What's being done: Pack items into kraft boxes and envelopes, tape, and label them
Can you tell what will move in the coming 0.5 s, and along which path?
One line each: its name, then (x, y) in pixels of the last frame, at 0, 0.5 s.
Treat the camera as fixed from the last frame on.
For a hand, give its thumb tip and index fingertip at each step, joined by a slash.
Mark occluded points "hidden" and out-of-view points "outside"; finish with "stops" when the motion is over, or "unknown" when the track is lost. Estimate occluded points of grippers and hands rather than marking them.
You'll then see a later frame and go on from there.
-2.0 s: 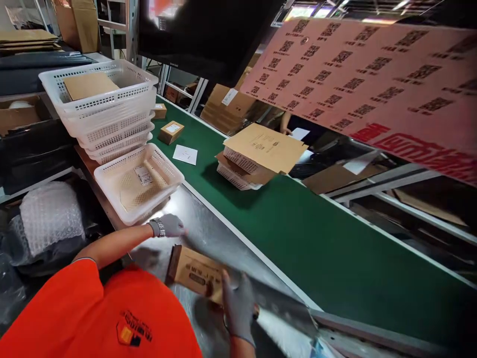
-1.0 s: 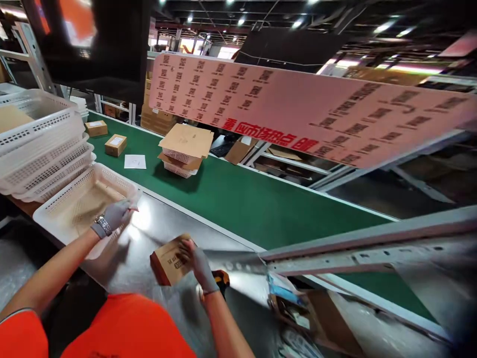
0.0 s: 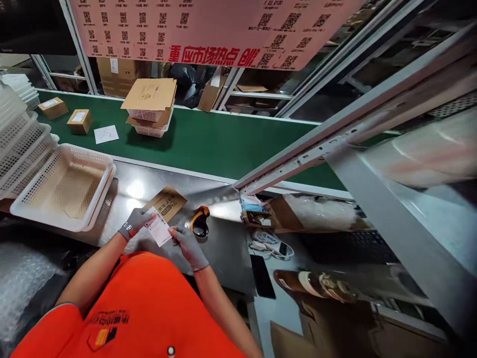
white shipping label: (158, 229) (166, 215)
left hand: (158, 212)/(149, 218) (171, 222)/(167, 221)
right hand: (168, 228)/(170, 235) (179, 227)/(173, 230)

